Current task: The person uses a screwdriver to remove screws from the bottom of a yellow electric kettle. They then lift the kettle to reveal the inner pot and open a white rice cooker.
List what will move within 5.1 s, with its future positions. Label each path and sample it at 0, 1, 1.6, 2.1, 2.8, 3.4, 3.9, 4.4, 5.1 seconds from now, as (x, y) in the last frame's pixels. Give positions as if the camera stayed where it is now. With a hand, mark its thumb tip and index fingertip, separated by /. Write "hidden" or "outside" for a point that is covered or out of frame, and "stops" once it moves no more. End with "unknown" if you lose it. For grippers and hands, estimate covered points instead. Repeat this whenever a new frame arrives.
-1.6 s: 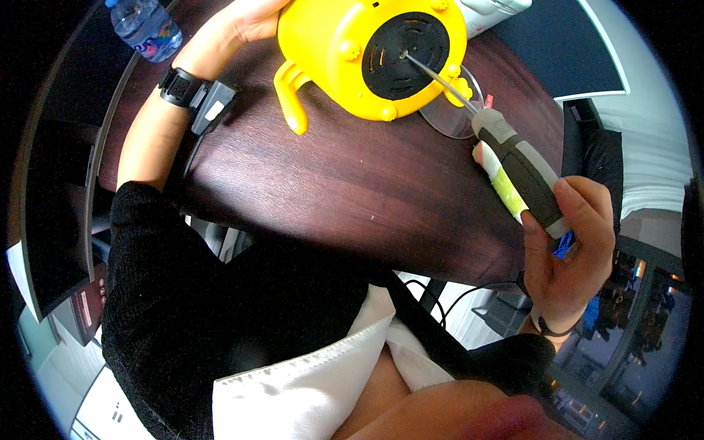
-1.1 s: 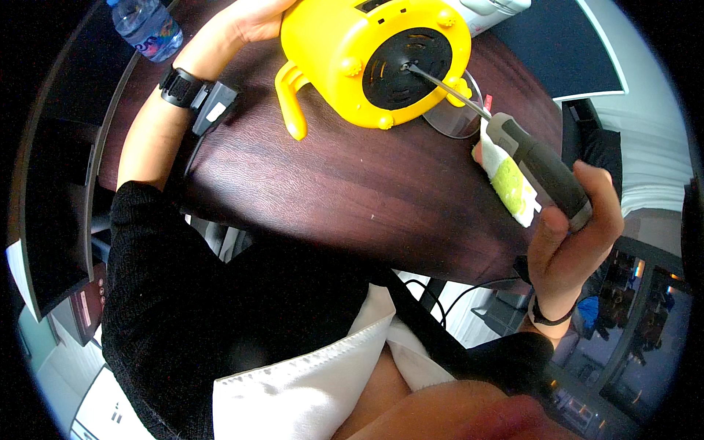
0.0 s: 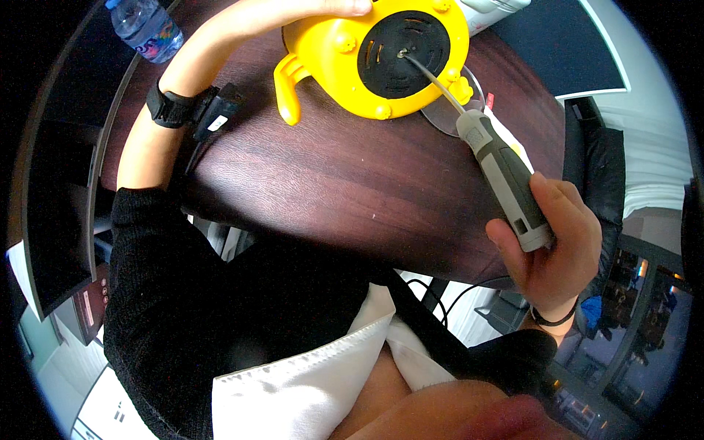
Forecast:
yellow electric kettle: (376, 48) (371, 46) (376, 49) (380, 47) (385, 59) stops
gray and white screwdriver: (480, 136) (463, 136) (462, 139) (450, 143) (479, 156) (447, 174) (465, 149) (455, 161) (463, 160)
left hand: (374, 9)/outside (362, 5)/outside (370, 8)/outside (377, 5)/outside (389, 36)/outside stops
right hand: (472, 233)/(523, 169) (466, 244)/(499, 178) (480, 247)/(479, 207) (473, 241)/(473, 207) (471, 231)/(515, 186) (461, 257)/(471, 214) (467, 222)/(480, 186) (469, 244)/(500, 195) (474, 238)/(499, 203)

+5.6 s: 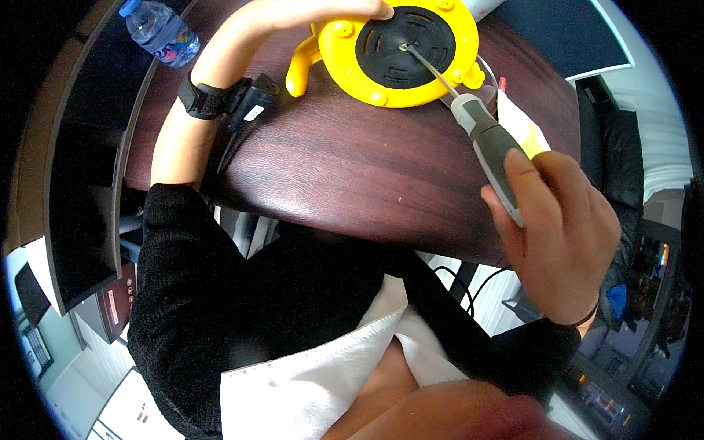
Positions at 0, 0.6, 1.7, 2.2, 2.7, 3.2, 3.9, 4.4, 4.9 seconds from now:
yellow electric kettle: (396, 41) (396, 43) (379, 63) (393, 47) (407, 36) (384, 20) (388, 22) (391, 26) (382, 19)
gray and white screwdriver: (473, 118) (490, 121) (512, 140) (496, 105) (493, 122) (464, 94) (456, 102) (459, 104) (445, 104)
left hand: (394, 15)/outside (399, 18)/outside (409, 16)/outside (412, 3)/outside (406, 19)/outside (389, 13)/outside (386, 13)/outside (393, 16)/outside (380, 12)/outside
right hand: (483, 202)/(513, 161) (486, 188)/(502, 163) (496, 148)/(519, 108) (508, 154)/(534, 121) (502, 167)/(527, 148) (474, 132)/(491, 115) (487, 130)/(471, 127) (496, 131)/(473, 136) (477, 143)/(458, 150)

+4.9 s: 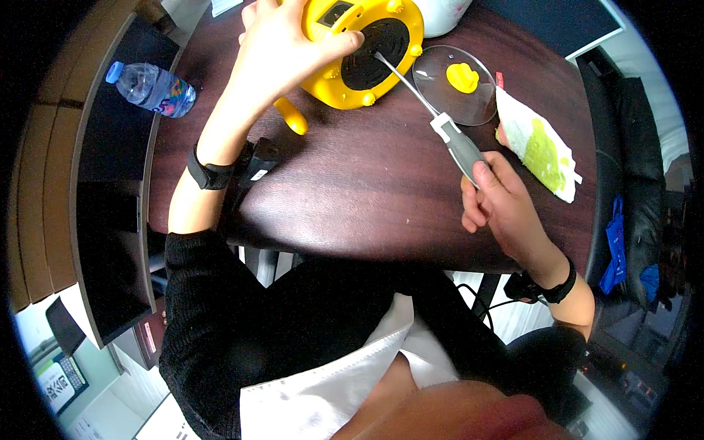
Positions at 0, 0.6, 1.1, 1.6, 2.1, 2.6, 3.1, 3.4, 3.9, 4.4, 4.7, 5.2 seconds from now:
yellow electric kettle: (355, 46) (352, 34) (352, 22) (351, 23) (349, 32) (351, 30) (350, 34) (349, 30) (358, 34) (352, 33) (357, 36) (356, 38)
gray and white screwdriver: (440, 122) (435, 127) (434, 124) (441, 120) (439, 122) (445, 122) (443, 123) (443, 120) (431, 139) (422, 143) (420, 151) (424, 145)
left hand: (351, 39)/outside (350, 40)/outside (357, 33)/outside (361, 33)/outside (340, 31)/outside (354, 38)/outside (341, 36)/outside (348, 40)/outside (353, 54)/outside (353, 54)/outside stops
right hand: (478, 159)/(461, 168) (469, 171)/(456, 163) (470, 157)/(451, 159) (478, 158)/(469, 147) (474, 162)/(473, 146) (475, 166)/(481, 141) (475, 159)/(471, 145) (470, 169)/(477, 149) (447, 188)/(458, 156) (442, 189)/(428, 184) (444, 187)/(421, 177) (450, 184)/(433, 175)

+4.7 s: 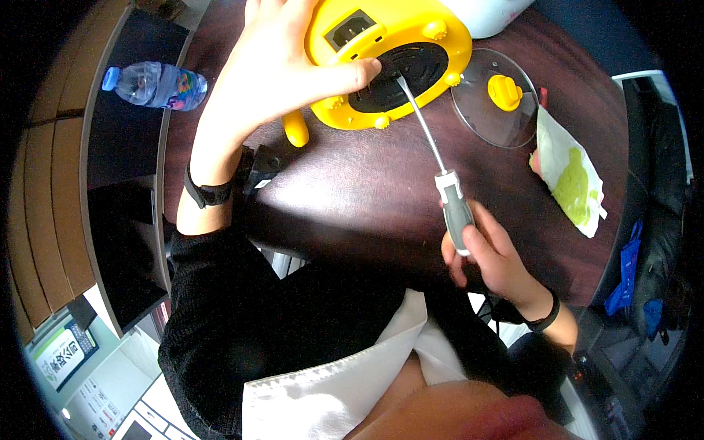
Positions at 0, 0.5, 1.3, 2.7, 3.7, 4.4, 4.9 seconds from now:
left hand: (376, 84)/outside (372, 82)/outside (360, 86)/outside (371, 97)/outside (370, 91)/outside (365, 84)/outside (372, 91)/outside
right hand: (464, 225)/(444, 203) (471, 225)/(455, 204) (477, 215)/(434, 222) (468, 230)/(464, 213) (487, 201)/(446, 209) (491, 212)/(459, 209) (492, 210)/(459, 207)

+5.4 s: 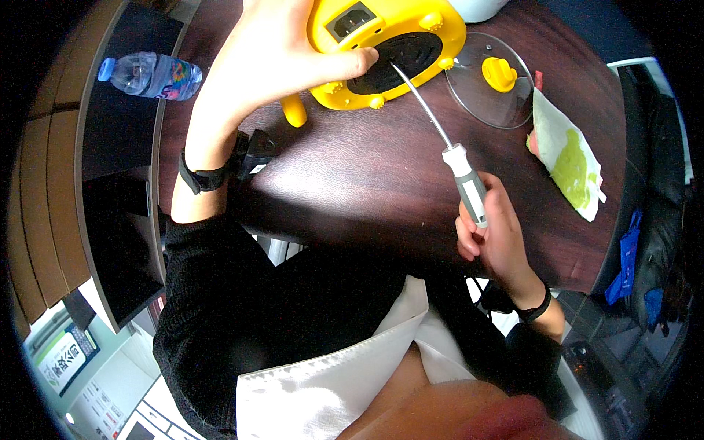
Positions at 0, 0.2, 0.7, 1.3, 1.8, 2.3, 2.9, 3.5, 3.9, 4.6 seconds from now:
yellow electric kettle: (383, 38) (380, 38) (374, 47) (366, 49) (366, 57) (334, 56) (334, 46) (355, 38) stops
gray and white screwdriver: (452, 152) (452, 152) (429, 164) (423, 162) (422, 155) (422, 138) (441, 114) (434, 115) (433, 119) (429, 123)
left hand: (367, 66)/outside (364, 72)/outside (341, 83)/outside (342, 86)/outside (352, 85)/outside (341, 62)/outside (336, 50)/outside (339, 60)/outside (340, 61)/outside (334, 60)/outside
right hand: (486, 189)/(463, 182) (467, 203)/(467, 193) (457, 199)/(438, 217) (448, 204)/(436, 211) (455, 186)/(435, 203) (458, 171)/(434, 184) (471, 150)/(462, 138) (463, 144)/(449, 143) (447, 165)/(462, 136) (460, 158)/(438, 152)

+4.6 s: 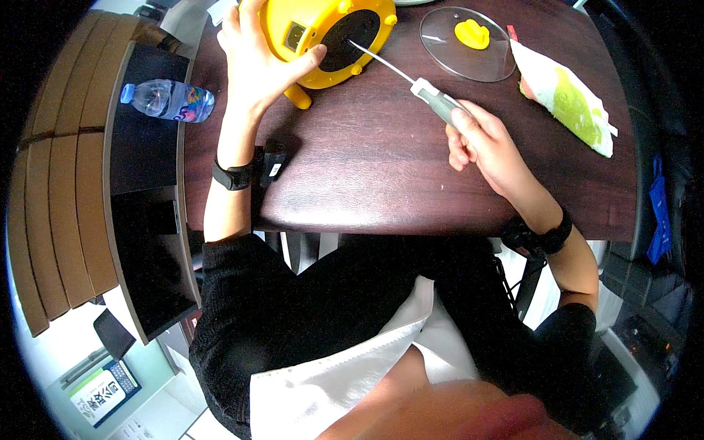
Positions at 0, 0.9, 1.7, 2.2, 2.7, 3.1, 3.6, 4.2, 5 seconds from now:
gray and white screwdriver: (418, 87) (413, 95) (411, 96) (409, 94) (404, 92) (407, 93) (402, 95) (406, 94) (398, 95)
right hand: (455, 109)/(436, 113) (457, 115)/(440, 137) (450, 121)/(435, 132) (448, 114)/(433, 131) (442, 120)/(435, 135) (445, 122)/(436, 134) (441, 125)/(435, 143) (443, 124)/(438, 143) (448, 118)/(425, 140)

